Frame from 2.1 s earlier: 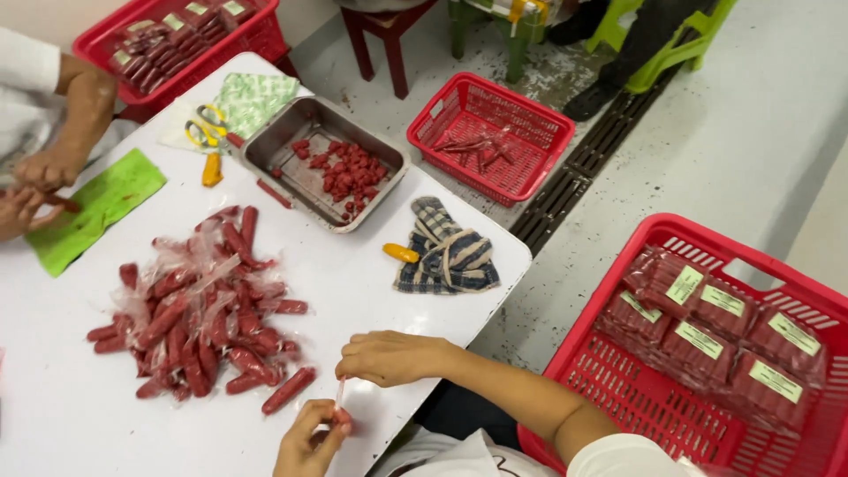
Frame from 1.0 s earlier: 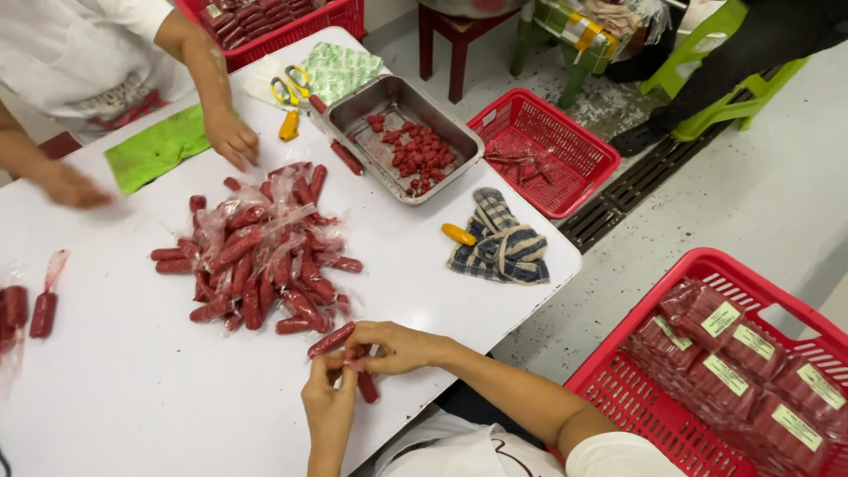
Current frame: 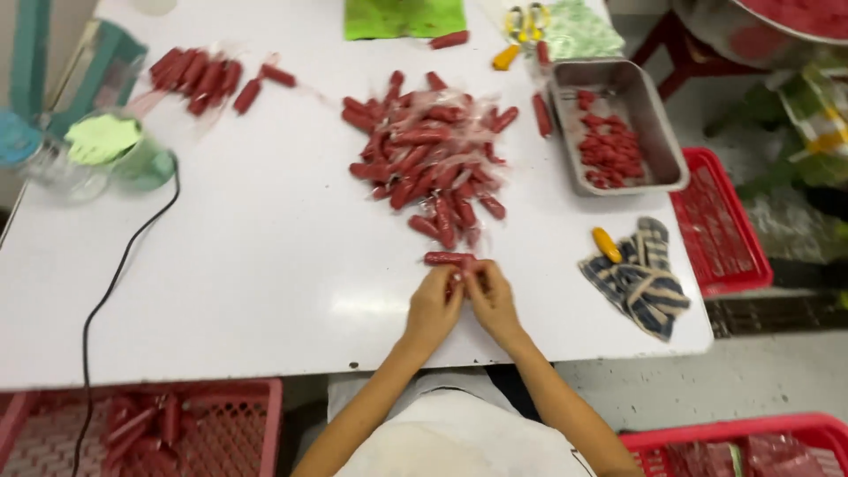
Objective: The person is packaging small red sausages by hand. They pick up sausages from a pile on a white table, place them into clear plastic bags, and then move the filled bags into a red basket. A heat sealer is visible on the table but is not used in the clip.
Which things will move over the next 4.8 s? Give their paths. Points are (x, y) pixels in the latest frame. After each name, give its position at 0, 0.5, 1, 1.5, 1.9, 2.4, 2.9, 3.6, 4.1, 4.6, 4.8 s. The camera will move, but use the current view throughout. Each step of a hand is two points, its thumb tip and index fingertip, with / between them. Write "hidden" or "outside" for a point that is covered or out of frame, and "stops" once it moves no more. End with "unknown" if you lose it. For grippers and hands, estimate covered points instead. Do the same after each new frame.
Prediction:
red sausage in clear wrapper: (453, 285) hidden hidden hidden hidden (237, 414) stops
red sausage in clear wrapper: hidden hidden hidden (490, 313) (441, 267) (448, 258) (437, 299) (430, 290) (413, 299) (434, 295) (421, 293)
left hand: (462, 284)/(461, 283) (335, 323)/(336, 325) (392, 266)/(390, 242) (481, 283)/(477, 307) (438, 263)/(442, 264) (427, 281)/(425, 272) (437, 280)/(435, 271) (425, 279)/(421, 280) (414, 280)/(417, 285) (434, 287)/(435, 284) (433, 284)/(430, 281)
right hand: (470, 272)/(468, 269) (460, 232)/(451, 224) (433, 257)/(435, 269) (522, 253)/(518, 260) (469, 276)/(427, 241) (438, 285)/(433, 281) (453, 278)/(441, 281) (431, 283)/(425, 270) (428, 280)/(418, 277) (438, 275)/(433, 273) (439, 266)/(435, 271)

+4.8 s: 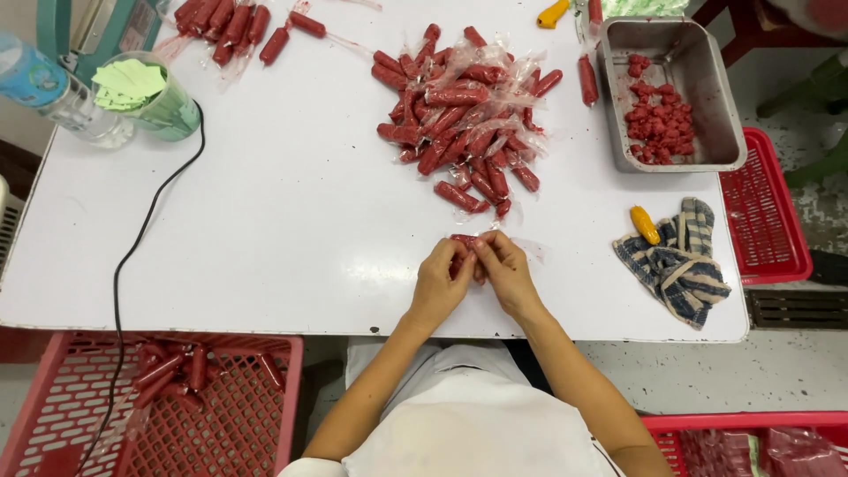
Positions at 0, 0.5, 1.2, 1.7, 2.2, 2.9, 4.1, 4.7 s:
red sausage in clear wrapper: (461, 268) (363, 325) (204, 418) stops
red sausage in clear wrapper: (466, 241) (466, 241) (553, 285) (467, 305) (480, 302) (457, 274) (397, 272) (250, 413)
red sausage in clear wrapper: (525, 176) (525, 176) (525, 176) (525, 176) (525, 176) (525, 176) (525, 176) (480, 182)
left hand: (474, 258)/(470, 255) (357, 285)/(358, 284) (544, 268)/(550, 282) (460, 295)/(460, 290) (483, 276)/(480, 269) (450, 271)/(450, 272) (392, 276)/(397, 271) (451, 233)/(457, 213)
right hand: (479, 240)/(474, 246) (513, 219)/(520, 218) (565, 246)/(556, 243) (472, 267)/(470, 278) (501, 270)/(490, 278) (460, 273)/(455, 269) (515, 213)/(515, 201) (525, 192)/(526, 193)

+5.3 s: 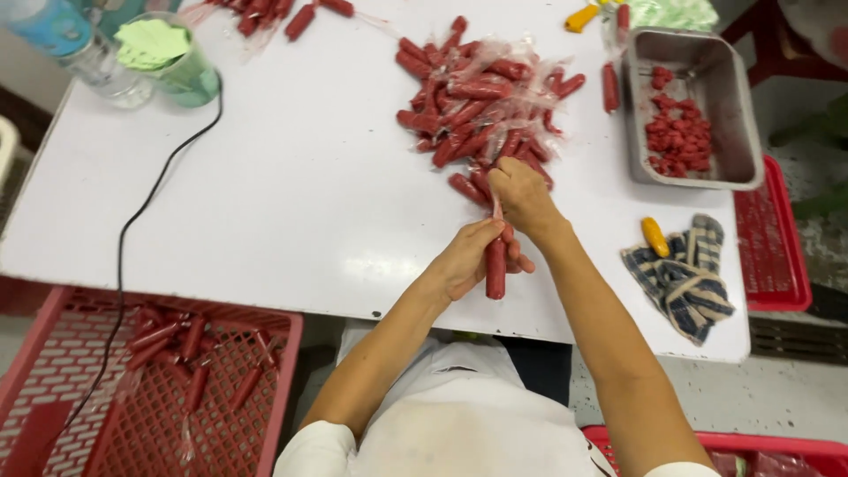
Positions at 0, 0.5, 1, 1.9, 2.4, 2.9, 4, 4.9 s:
red sausage in clear wrapper: (496, 268) (473, 254) (470, 261) (486, 253) (503, 253) (464, 254) (400, 242) hidden
left hand: (502, 219)/(510, 236) (440, 245)/(442, 234) (473, 245)/(473, 233) (477, 243)/(480, 244) (490, 245)/(495, 245) (464, 229)/(466, 227) (406, 238)/(406, 238) (565, 229)/(566, 251)
right hand: (492, 180)/(500, 191) (447, 237)/(451, 241) (493, 247)/(481, 256) (488, 249)/(482, 235) (509, 245)/(499, 241) (475, 229)/(468, 227) (536, 147)/(548, 138) (568, 183)/(573, 198)

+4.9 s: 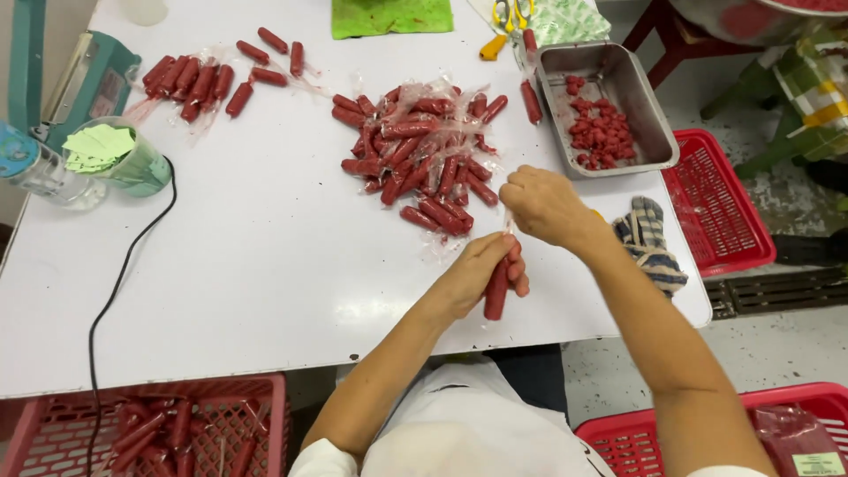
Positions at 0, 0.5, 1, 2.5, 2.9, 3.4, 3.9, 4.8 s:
red sausage in clear wrapper: (497, 288) (443, 306) (454, 291) hidden (315, 315) (213, 444) stops
red sausage in clear wrapper: hidden hidden hidden hidden hidden (434, 179) (466, 279) (447, 227)
left hand: (510, 235)/(516, 255) (418, 291)/(419, 284) (452, 272)/(449, 264) (464, 263)/(465, 262) (317, 318)/(316, 321) (449, 192)/(454, 178) (475, 232)/(483, 243) (450, 266)/(447, 257)
right hand: (507, 193)/(515, 205) (432, 267)/(431, 275) (471, 273)/(454, 278) (470, 236)/(470, 244) (421, 152)/(416, 147) (459, 193)/(452, 179) (475, 176)/(484, 188) (459, 274)/(455, 278)

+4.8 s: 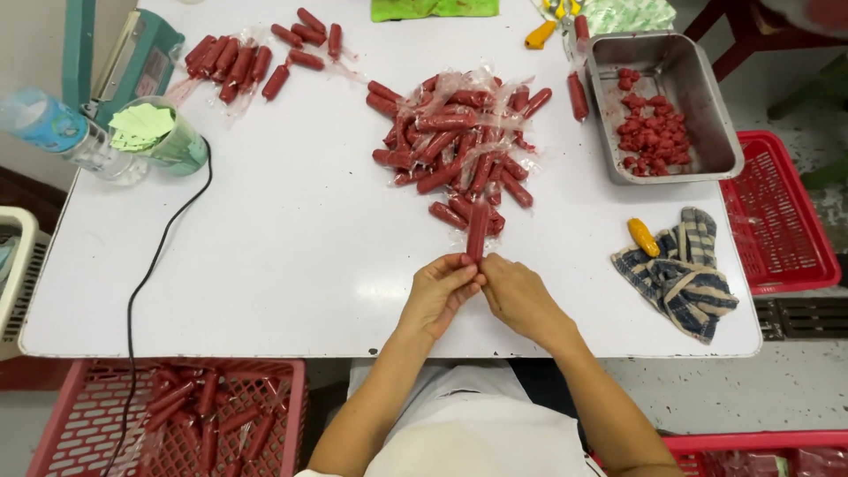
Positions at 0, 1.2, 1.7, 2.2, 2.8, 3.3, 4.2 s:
red sausage in clear wrapper: (477, 231) (466, 281) (483, 296) (438, 315) (193, 433) stops
red sausage in clear wrapper: hidden hidden hidden hidden (445, 211) (484, 302) hidden
left hand: (477, 272)/(474, 263) (453, 270)/(454, 275) (494, 286)/(488, 287) (430, 304)/(438, 309) (459, 218)/(464, 195) (511, 261)/(519, 280) (439, 270)/(445, 268)
right hand: (485, 282)/(481, 285) (467, 271)/(457, 265) (494, 260)/(487, 269) (460, 239)/(461, 244) (496, 199)/(473, 190) (540, 204)/(528, 211) (470, 267)/(467, 265)

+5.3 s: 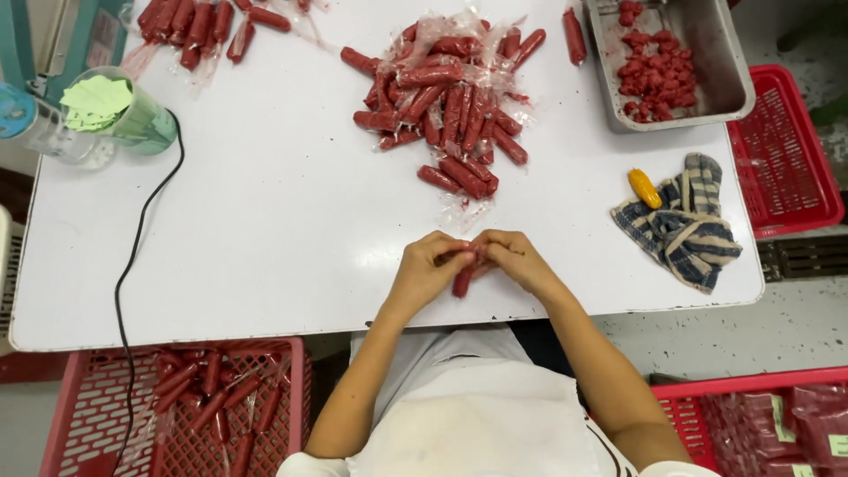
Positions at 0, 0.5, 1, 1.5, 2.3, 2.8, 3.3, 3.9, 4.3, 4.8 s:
red sausage in clear wrapper: (465, 273) (459, 272) (456, 251) (372, 300) (235, 380) stops
red sausage in clear wrapper: (464, 178) (464, 178) (464, 178) (464, 178) (460, 198) (474, 270) (474, 260) (474, 247) (488, 245) (468, 271)
left hand: (468, 257)/(467, 247) (452, 263)/(448, 263) (440, 250)/(444, 257) (501, 259)/(499, 262) (454, 214)/(457, 194) (471, 232)/(488, 244) (419, 247)/(424, 244) (470, 250)/(468, 237) (483, 244)/(478, 243) (466, 252)/(462, 252)
right hand: (478, 252)/(466, 256) (461, 257)/(452, 244) (453, 250)/(445, 245) (516, 224)/(516, 232) (486, 182)/(478, 170) (520, 170)/(519, 154) (463, 236)/(458, 234) (488, 249)/(482, 252) (492, 242)/(483, 246) (474, 253)/(469, 243)

